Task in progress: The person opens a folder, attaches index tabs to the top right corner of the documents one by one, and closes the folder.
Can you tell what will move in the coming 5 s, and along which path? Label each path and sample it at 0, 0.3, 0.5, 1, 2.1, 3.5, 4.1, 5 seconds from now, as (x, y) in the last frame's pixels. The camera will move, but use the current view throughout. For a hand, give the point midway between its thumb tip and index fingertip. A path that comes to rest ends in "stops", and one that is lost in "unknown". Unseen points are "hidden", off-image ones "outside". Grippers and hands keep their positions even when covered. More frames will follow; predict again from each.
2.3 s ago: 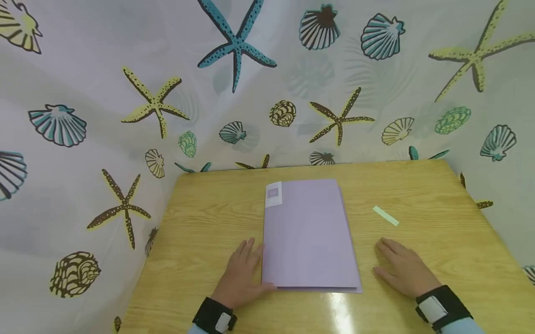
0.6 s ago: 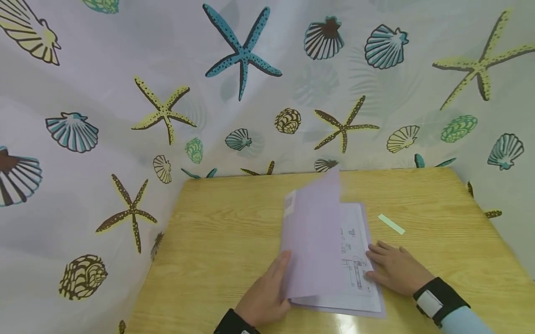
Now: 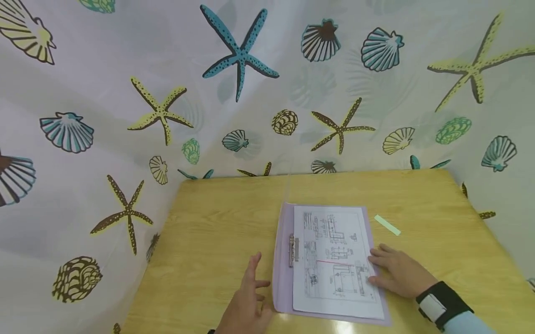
purple folder with documents: (322, 260) (328, 252) (333, 257) (332, 256) (294, 253) (288, 258) (289, 258) (286, 254)
left hand: (262, 273) (299, 292) (316, 293) (301, 280) (236, 272) (285, 268) (289, 268) (295, 265)
right hand: (364, 264) (360, 262) (359, 258) (360, 263) (363, 264) (360, 262) (361, 262) (372, 250)

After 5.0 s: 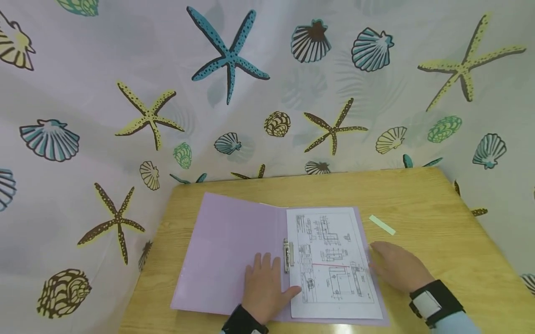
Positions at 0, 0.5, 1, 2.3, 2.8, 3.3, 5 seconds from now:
pale green index tab pad: (382, 225) (382, 225) (381, 224) (373, 233) (336, 254) (313, 274) (299, 273)
left hand: (290, 268) (293, 267) (286, 268) (278, 273) (284, 266) (298, 266) (291, 269)
right hand: (367, 250) (386, 231) (384, 228) (373, 232) (340, 253) (320, 269) (308, 266)

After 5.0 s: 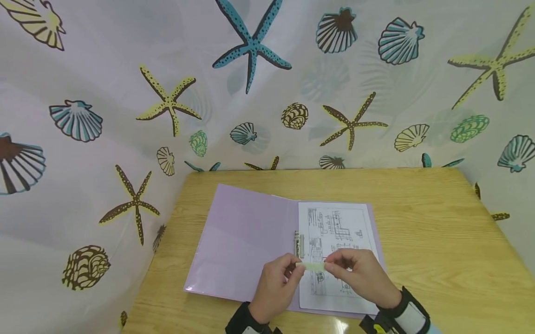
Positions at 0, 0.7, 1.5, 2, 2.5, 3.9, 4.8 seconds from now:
pale green index tab pad: (313, 266) (316, 266) (317, 268) (320, 259) (312, 260) (322, 263) (325, 262)

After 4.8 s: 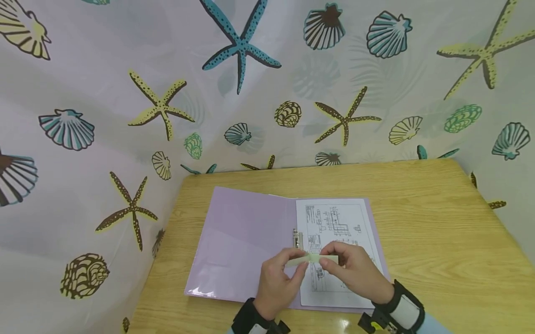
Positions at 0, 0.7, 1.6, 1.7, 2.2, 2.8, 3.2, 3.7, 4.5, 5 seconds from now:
pale green index tab pad: (321, 259) (324, 258) (367, 240) (378, 236) (391, 236) (385, 240) (385, 240) (387, 240) (382, 244) (382, 244)
single pale green index tab: (301, 260) (297, 264) (294, 266) (294, 266) (291, 267) (289, 268) (289, 268) (290, 268) (316, 272) (320, 270)

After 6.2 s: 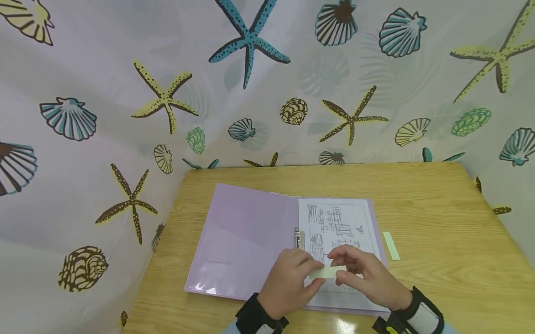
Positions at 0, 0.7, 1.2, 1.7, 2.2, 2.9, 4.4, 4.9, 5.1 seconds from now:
single pale green index tab: (329, 272) (366, 220) (363, 209) stops
left hand: (323, 269) (323, 255) (326, 269) (325, 270) unknown
right hand: (332, 261) (357, 216) (359, 205) stops

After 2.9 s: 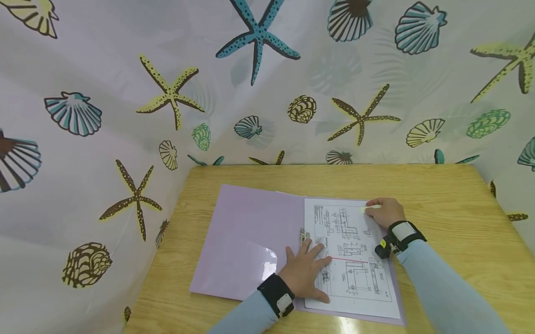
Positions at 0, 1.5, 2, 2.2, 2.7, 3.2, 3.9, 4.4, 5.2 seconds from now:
right hand: (364, 206) (364, 206) (364, 207) (365, 206) (367, 209) (359, 219) (359, 219) (358, 215) (355, 211)

